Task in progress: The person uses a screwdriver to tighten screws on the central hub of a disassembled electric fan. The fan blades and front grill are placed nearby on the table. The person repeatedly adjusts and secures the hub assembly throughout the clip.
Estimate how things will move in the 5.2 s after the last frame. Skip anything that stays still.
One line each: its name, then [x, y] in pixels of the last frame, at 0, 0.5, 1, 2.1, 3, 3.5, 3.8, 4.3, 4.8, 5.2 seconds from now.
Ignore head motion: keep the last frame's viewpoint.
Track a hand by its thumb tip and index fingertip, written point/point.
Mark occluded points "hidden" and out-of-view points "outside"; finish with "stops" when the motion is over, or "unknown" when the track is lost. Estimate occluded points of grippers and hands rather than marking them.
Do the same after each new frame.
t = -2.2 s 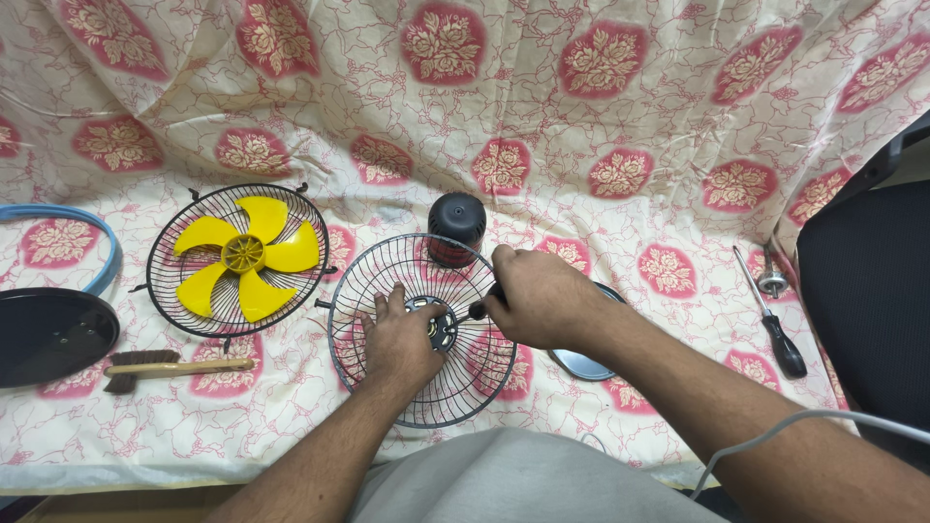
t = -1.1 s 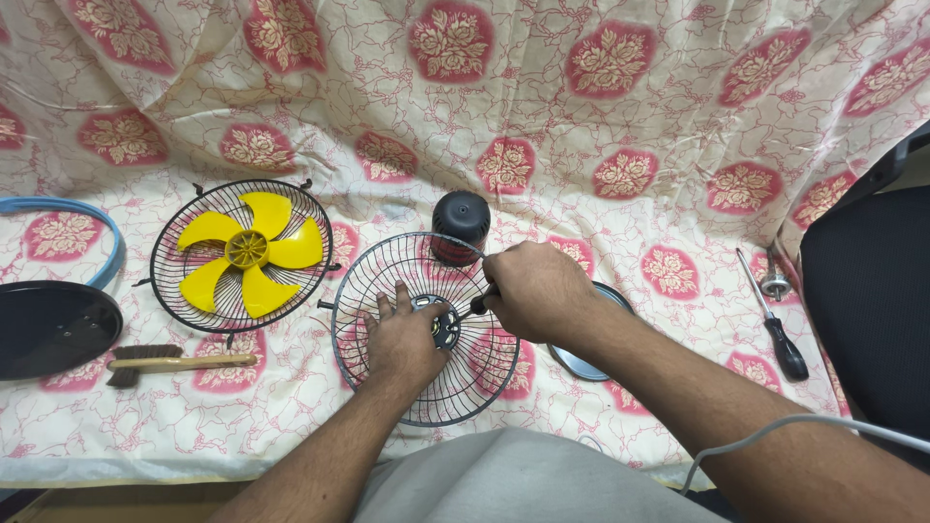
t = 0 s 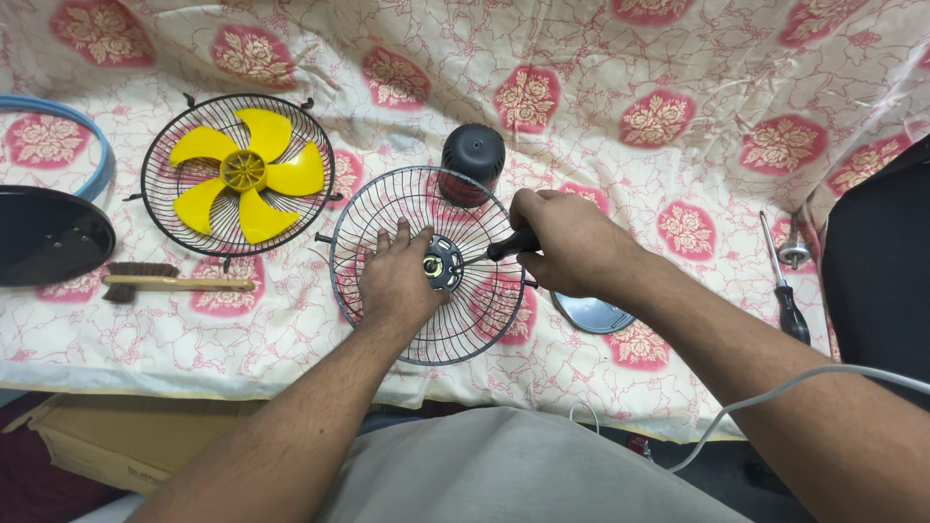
black-handled screwdriver: [498, 250] [489, 255] [486, 247] [489, 241] [487, 246] [490, 241] [492, 247] [485, 247] stops
left hand: [449, 304]/[428, 227] [448, 305]/[429, 231] [446, 306]/[428, 231] [449, 303]/[428, 229] [451, 282]/[428, 224] [452, 284]/[429, 224] [450, 285]/[427, 225] [452, 284]/[428, 225] [453, 274]/[429, 225] [450, 271]/[426, 225]
right hand: [518, 254]/[520, 222] [498, 258]/[515, 232] [505, 243]/[493, 213] [507, 229]/[538, 221] [502, 242]/[527, 228] [515, 245]/[517, 228] [493, 216]/[536, 232] [486, 224]/[518, 225] [485, 253]/[496, 243] [496, 253]/[514, 249]

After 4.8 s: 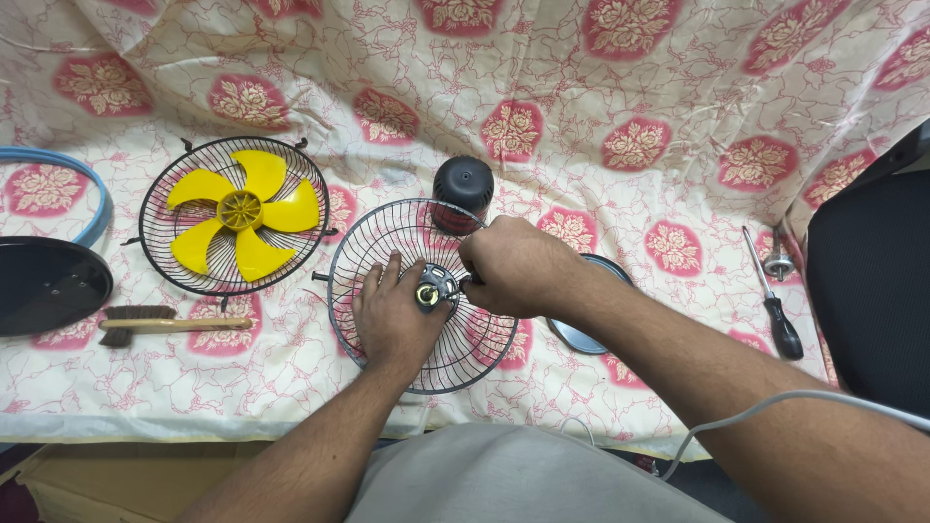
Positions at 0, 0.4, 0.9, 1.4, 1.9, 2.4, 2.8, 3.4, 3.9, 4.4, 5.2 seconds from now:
black-handled screwdriver: [468, 282] [472, 284] [472, 275] [478, 267] [473, 268] [470, 277] [466, 273] [484, 268] [484, 266] hidden hidden
left hand: [447, 309]/[422, 262] [444, 306]/[418, 262] [446, 307]/[418, 264] [445, 314]/[420, 261] [444, 318]/[439, 256] [418, 320]/[443, 285] [433, 319]/[446, 287] [424, 311]/[437, 294] [429, 331]/[433, 291] [431, 331]/[431, 288] [437, 330]/[422, 286]
right hand: [476, 289]/[486, 278] [487, 287]/[504, 283] [476, 274]/[507, 267] [497, 259]/[502, 244] [487, 268]/[501, 222] [481, 282]/[503, 244] [479, 276]/[482, 235] [516, 286]/[499, 248] [479, 275]/[495, 253] [465, 265]/[464, 233] [472, 279]/[446, 212]

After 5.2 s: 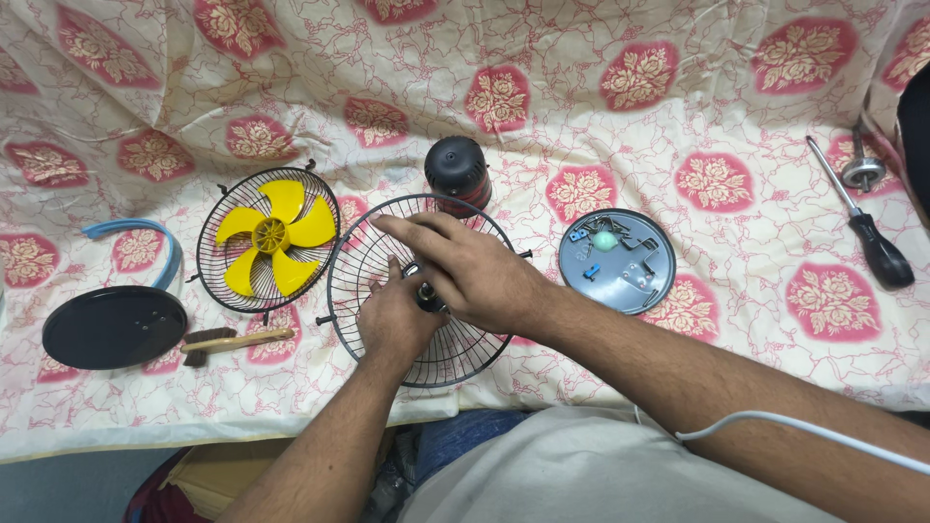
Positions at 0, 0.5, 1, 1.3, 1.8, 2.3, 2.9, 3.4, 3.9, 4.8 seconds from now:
black-handled screwdriver: hidden hidden [428, 239] [447, 223] [442, 220] [436, 232] [446, 235] [428, 233] [437, 233] [419, 238]
left hand: [449, 321]/[431, 281] [448, 317]/[412, 272] [452, 315]/[425, 249] [454, 315]/[426, 248] [454, 316]/[423, 251] [455, 313]/[429, 253] [457, 315]/[427, 254] [455, 313]/[424, 254] [456, 313]/[426, 255] [454, 314]/[431, 265]
right hand: [429, 274]/[379, 218] [416, 275]/[380, 231] [424, 256]/[390, 222] [450, 243]/[417, 195] [445, 224]/[410, 164] [429, 249]/[422, 207] [441, 218]/[417, 171] [413, 232]/[384, 189] [437, 233]/[405, 184] [429, 243]/[381, 203]

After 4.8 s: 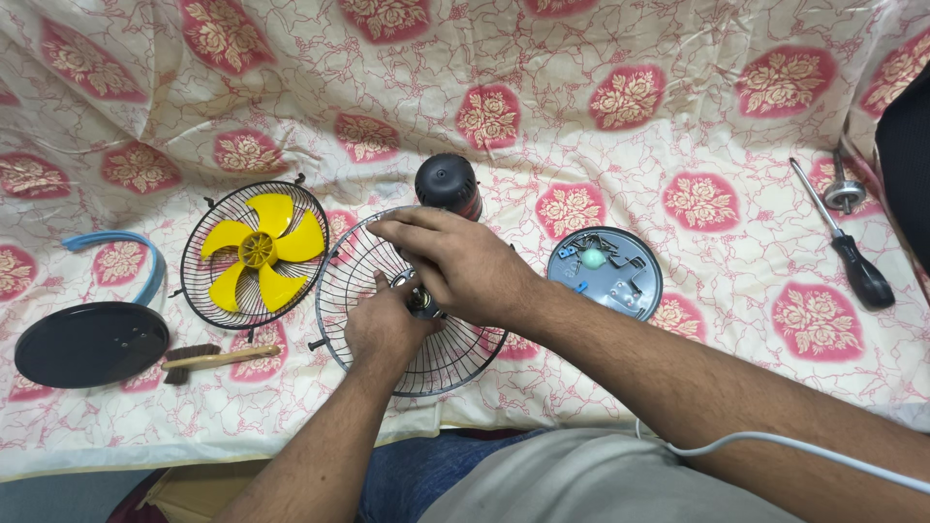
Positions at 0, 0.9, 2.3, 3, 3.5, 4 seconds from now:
black-handled screwdriver: [408, 257] [420, 247] [499, 213] [397, 302] [396, 302] [387, 304]
left hand: [444, 330]/[422, 280] [446, 327]/[419, 273] [392, 324]/[373, 285] [404, 334]/[393, 310] [402, 331]/[393, 309] [398, 326]/[395, 312]
right hand: [418, 262]/[369, 223] [421, 247]/[386, 195] [532, 180]/[549, 153] [409, 290]/[413, 258] [410, 291]/[417, 262] [400, 294]/[405, 264]

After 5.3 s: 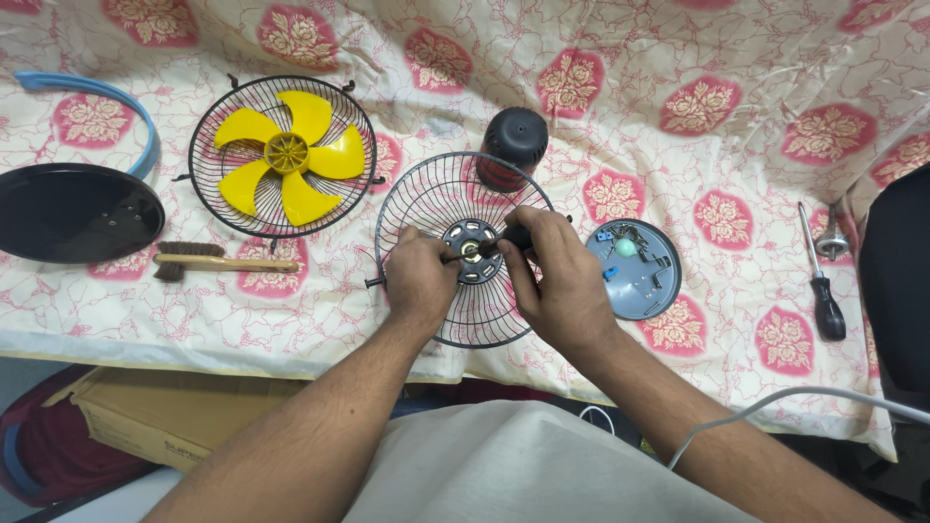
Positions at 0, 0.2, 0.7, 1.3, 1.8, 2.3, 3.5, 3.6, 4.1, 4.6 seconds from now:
left hand: [456, 269]/[451, 259] [454, 268]/[449, 261] [450, 268]/[442, 238] [408, 259]/[394, 249] [444, 268]/[443, 239] [450, 271]/[449, 251] [446, 268]/[449, 249] [444, 267]/[447, 252] [444, 268]/[445, 252] [454, 265]/[454, 232]
right hand: [504, 248]/[515, 216] [510, 245]/[520, 215] [506, 254]/[514, 224] [507, 251]/[516, 219] [511, 251]/[521, 222] [509, 252]/[519, 223] [498, 256]/[494, 216] [489, 255]/[500, 222] [487, 266]/[491, 235] [495, 254]/[501, 246]

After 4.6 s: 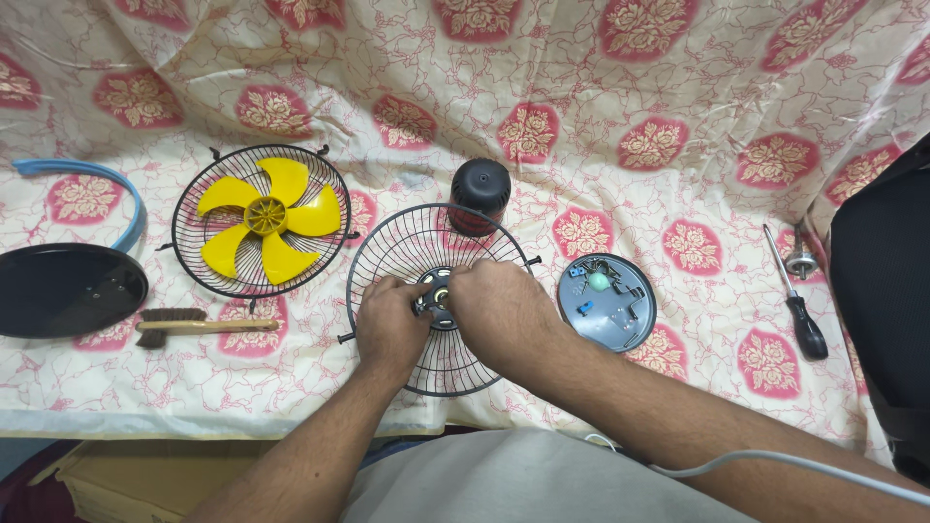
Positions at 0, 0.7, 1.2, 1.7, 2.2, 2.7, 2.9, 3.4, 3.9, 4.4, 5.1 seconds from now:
right hand: [464, 306]/[469, 298] [457, 309]/[447, 275] [463, 303]/[465, 290] [459, 302]/[452, 281] [462, 303]/[458, 284] [451, 296]/[460, 283] [482, 306]/[469, 257] [475, 321]/[453, 280] [468, 320]/[457, 291] [480, 306]/[461, 273] [446, 305]/[463, 293]

